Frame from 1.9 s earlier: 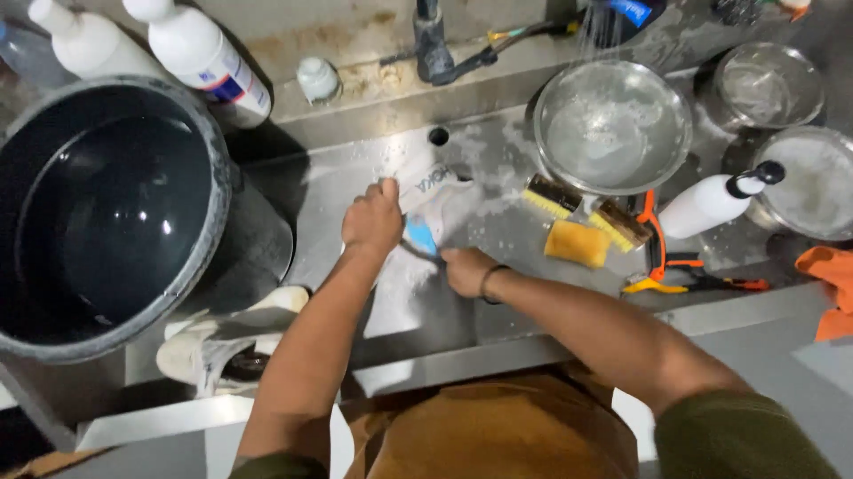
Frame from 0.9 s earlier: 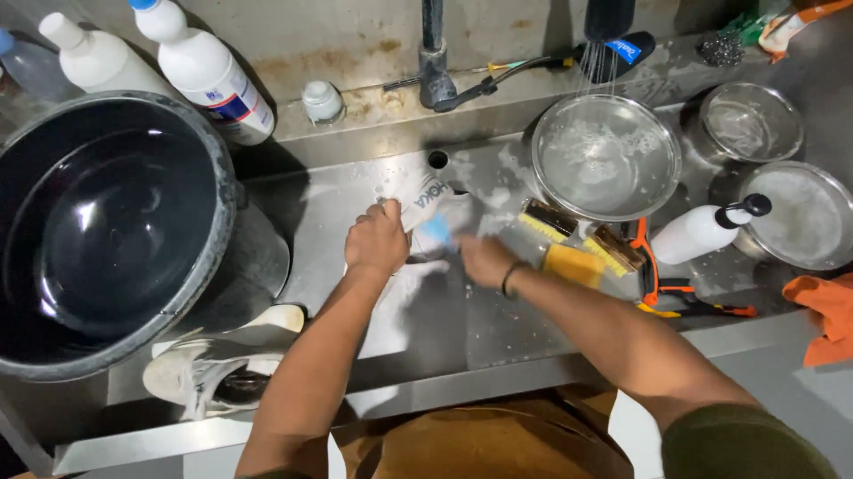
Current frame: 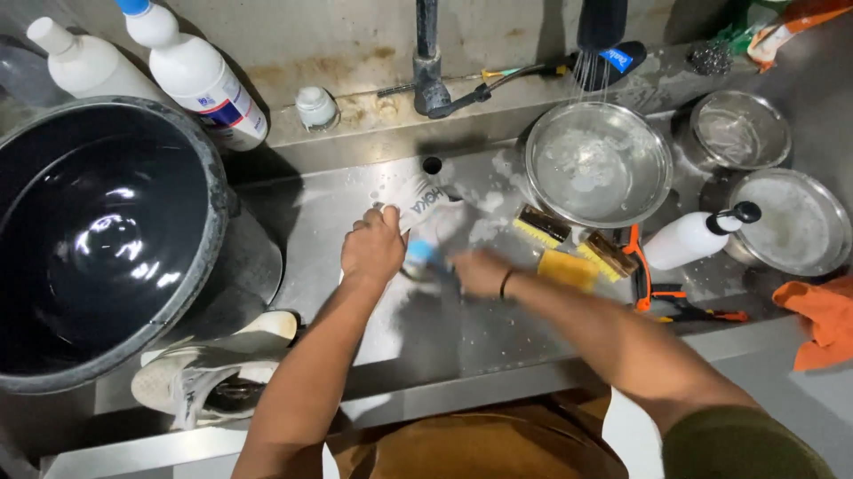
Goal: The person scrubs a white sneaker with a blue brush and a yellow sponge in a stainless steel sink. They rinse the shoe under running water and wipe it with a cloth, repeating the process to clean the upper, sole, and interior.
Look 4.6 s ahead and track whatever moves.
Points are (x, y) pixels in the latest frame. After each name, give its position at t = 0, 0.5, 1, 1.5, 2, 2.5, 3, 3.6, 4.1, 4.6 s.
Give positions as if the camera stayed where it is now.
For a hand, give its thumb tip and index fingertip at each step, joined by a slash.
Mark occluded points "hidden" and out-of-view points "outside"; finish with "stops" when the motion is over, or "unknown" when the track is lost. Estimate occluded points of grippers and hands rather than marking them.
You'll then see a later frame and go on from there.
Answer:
blue scrub brush: (426, 255) (434, 251) (445, 220) (443, 229) (429, 239) (422, 244) (457, 228) (447, 249) (438, 268) (446, 252)
left hand: (404, 227)/(384, 221) (409, 233)/(388, 221) (411, 233)/(394, 224) (412, 235)/(396, 225) (402, 224)/(385, 209) (401, 229)/(390, 222) (399, 226)/(401, 229) stops
right hand: (452, 271)/(441, 269) (458, 261)/(447, 250) (455, 234)/(447, 215) (453, 256)/(449, 255) (452, 252)/(439, 230) (444, 262)/(438, 251) (463, 259)/(459, 255) (457, 259)/(452, 248) (464, 292)/(458, 277) (473, 281)/(459, 261)

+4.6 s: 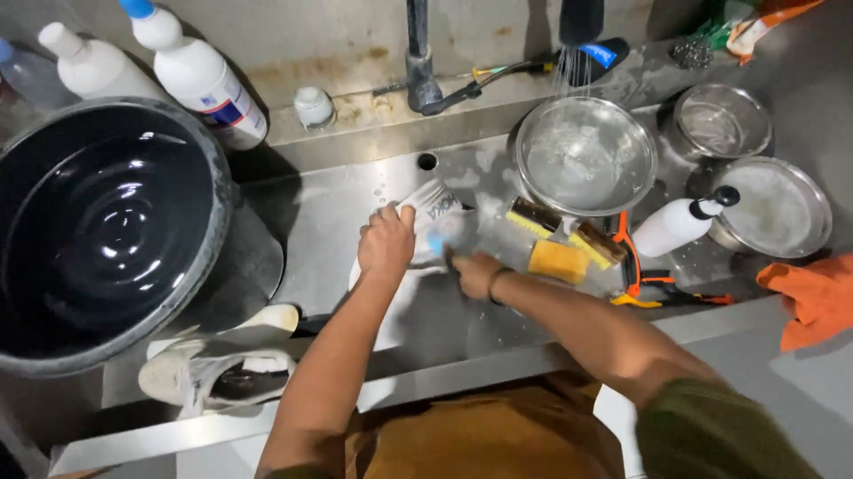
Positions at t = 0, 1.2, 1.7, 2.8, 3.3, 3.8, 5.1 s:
white HOKA sneaker: (420, 230) (414, 224) (430, 228) (409, 265) (404, 279) (415, 266) (416, 249)
blue scrub brush: (441, 249) (432, 255) (456, 258) (446, 283) (477, 297) (489, 306) (462, 280)
left hand: (397, 227)/(400, 230) (413, 152)/(398, 153) (442, 148)/(432, 157) (404, 184)/(396, 199) (398, 200)/(394, 207) (412, 187)/(398, 200) (416, 160)/(398, 181)
right hand: (468, 276)/(455, 258) (431, 261)/(431, 261) (450, 260)/(459, 259) (455, 276)/(461, 282) (444, 277)/(453, 292) (450, 293)/(460, 311) (480, 285)/(468, 286)

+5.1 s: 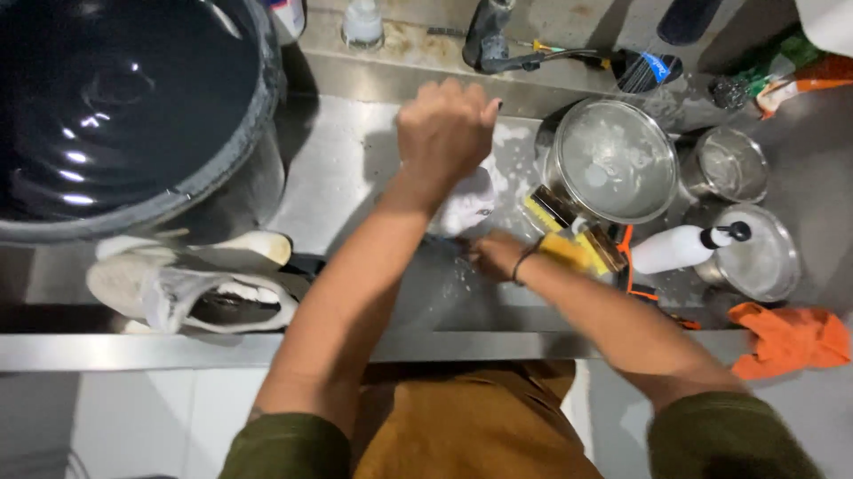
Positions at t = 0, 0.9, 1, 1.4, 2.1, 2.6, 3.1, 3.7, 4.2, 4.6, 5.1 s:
white HOKA sneaker: (461, 197) (466, 204) (472, 207) (481, 218) (472, 211) (459, 203) (460, 187) (486, 201) (466, 219) (488, 168) (431, 193)
blue scrub brush: (462, 246) (437, 247) (464, 236) (438, 254) (455, 257) (460, 243) (608, 173) (447, 254) (471, 252) (467, 236) (619, 179)
left hand: (493, 101)/(465, 118) (516, 115)/(485, 114) (521, 122)/(489, 120) (536, 132)/(501, 132) (510, 115)/(475, 129) (485, 111)/(460, 112) (462, 94)/(444, 96) (517, 109)/(497, 109) (551, 161)/(539, 172) (511, 131)/(495, 102) (449, 165)/(435, 127)
right hand: (481, 255)/(466, 253) (453, 252)/(448, 250) (456, 245)/(450, 241) (447, 260)/(449, 263) (462, 270)/(473, 279) (497, 262)/(478, 244) (623, 205)/(610, 199) (481, 270)/(461, 250) (467, 262)/(471, 265) (484, 257)/(467, 236) (618, 207)/(612, 187)

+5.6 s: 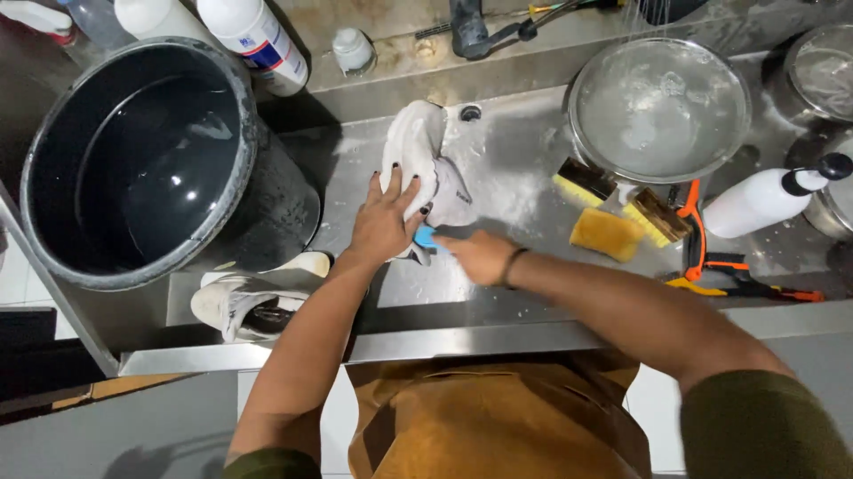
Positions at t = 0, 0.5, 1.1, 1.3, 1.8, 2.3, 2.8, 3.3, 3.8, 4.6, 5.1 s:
white HOKA sneaker: (418, 170) (425, 174) (420, 170) (429, 176) (434, 174) (432, 178) (421, 181) (438, 178) (423, 175) (430, 178) (431, 176)
blue scrub brush: (431, 239) (435, 211) (414, 229) (431, 215) (464, 216) (447, 237) (509, 192) (538, 169) (433, 239) (438, 247) (443, 236)
left hand: (421, 218)/(420, 182) (409, 208)/(419, 188) (396, 209)/(402, 181) (405, 210)/(415, 187) (430, 218)/(432, 190) (427, 211)/(428, 187) (420, 208)/(421, 179) (431, 217)/(434, 192) (412, 201)/(416, 177) (426, 207)/(428, 183) (428, 206)/(429, 183)
right hand: (465, 255)/(434, 244) (447, 237)/(450, 243) (445, 242)/(430, 241) (448, 241)/(441, 250) (477, 247)/(465, 248) (476, 244)/(470, 248) (539, 198)/(530, 187) (557, 215)/(546, 177) (467, 236)/(459, 234) (460, 249)/(462, 253) (467, 242)/(467, 242)

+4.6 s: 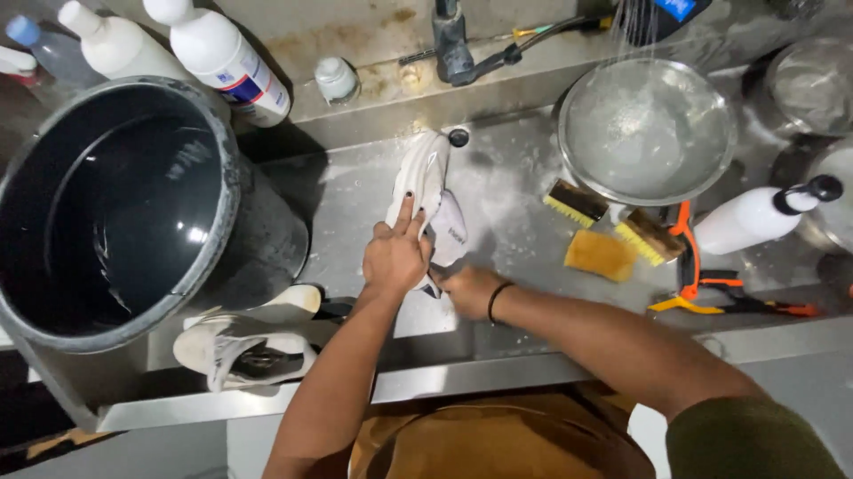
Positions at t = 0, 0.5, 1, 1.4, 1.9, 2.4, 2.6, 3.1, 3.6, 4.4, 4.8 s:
blue scrub brush: (437, 275) (442, 263) (484, 252) (522, 241) (540, 174) (445, 242) (441, 265) (423, 273) (434, 283) (443, 278) (477, 228)
left hand: (424, 236)/(424, 210) (426, 235)/(425, 211) (429, 232)/(426, 210) (420, 231)/(420, 207) (409, 237)/(419, 214) (411, 241)/(424, 218) (416, 243)/(428, 221) (401, 234)/(413, 215) (407, 233)/(410, 209) (425, 232)/(426, 214) (415, 234)/(410, 209)
right hand: (460, 276)/(462, 279) (467, 269)/(467, 269) (482, 248)/(475, 251) (563, 247)/(547, 237) (582, 221)/(562, 200) (438, 257)/(452, 268) (452, 266)/(461, 272) (445, 265)/(464, 276) (443, 275)/(442, 268) (475, 286)/(477, 291) (499, 266)/(489, 258)

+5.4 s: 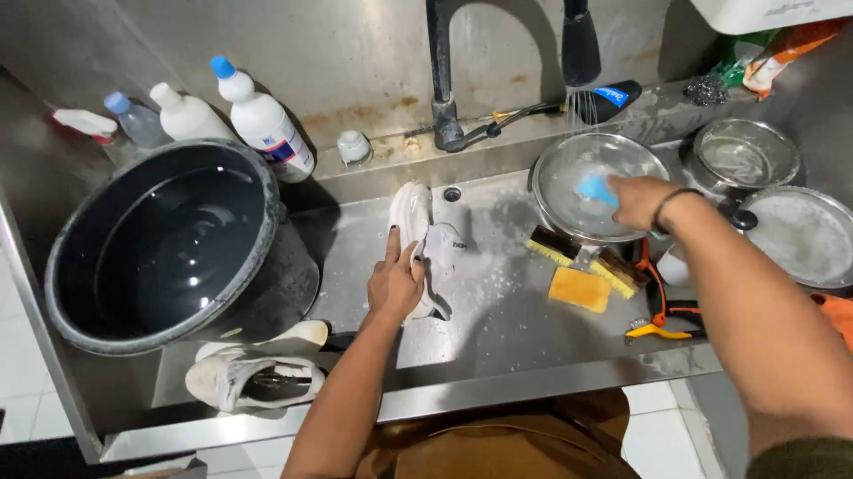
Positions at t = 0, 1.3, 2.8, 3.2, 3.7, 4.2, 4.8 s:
blue scrub brush: (600, 190) (431, 253) (453, 265) (458, 263) (460, 276) (453, 297) (433, 269)
left hand: (413, 263)/(411, 247) (416, 260)/(415, 234) (438, 267)/(438, 245) (433, 268)/(433, 248) (430, 266)/(433, 246) (424, 263)/(428, 243) (402, 260)/(408, 238)
right hand: (617, 222)/(611, 206) (433, 243)/(436, 258) (457, 275)/(459, 281) (460, 268)/(464, 282) (476, 286)/(483, 307) (461, 294)/(465, 314) (442, 271)/(446, 289)

